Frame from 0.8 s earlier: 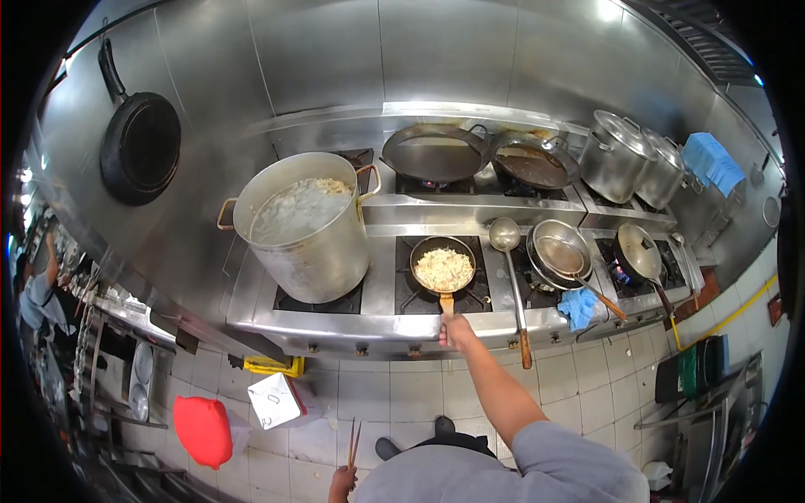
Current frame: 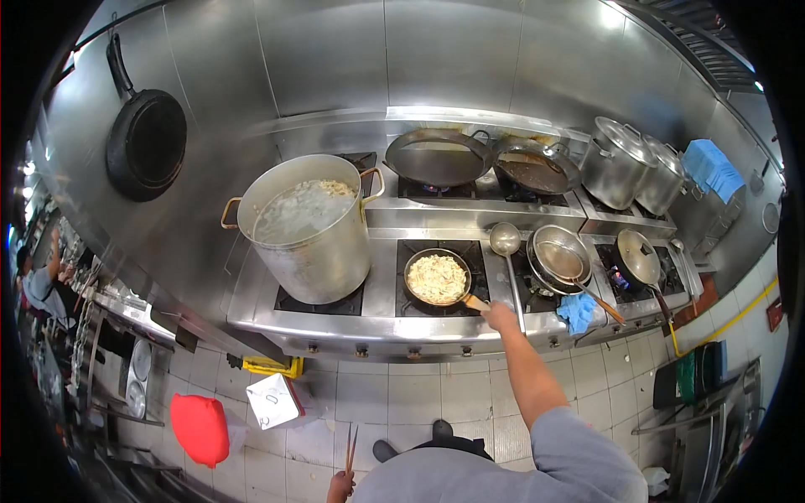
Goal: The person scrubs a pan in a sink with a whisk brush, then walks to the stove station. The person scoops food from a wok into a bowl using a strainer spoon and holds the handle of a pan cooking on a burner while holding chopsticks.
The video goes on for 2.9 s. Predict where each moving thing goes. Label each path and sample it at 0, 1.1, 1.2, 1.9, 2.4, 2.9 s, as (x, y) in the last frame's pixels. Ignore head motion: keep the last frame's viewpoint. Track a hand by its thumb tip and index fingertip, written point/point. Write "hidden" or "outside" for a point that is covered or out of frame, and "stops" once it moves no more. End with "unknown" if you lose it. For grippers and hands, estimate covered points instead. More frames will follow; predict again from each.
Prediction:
right hand: (480, 312)/(488, 310) (489, 305)/(497, 300) (490, 304)/(497, 300) (446, 318)/(448, 328) (480, 306)/(491, 306) (443, 317)/(446, 323)

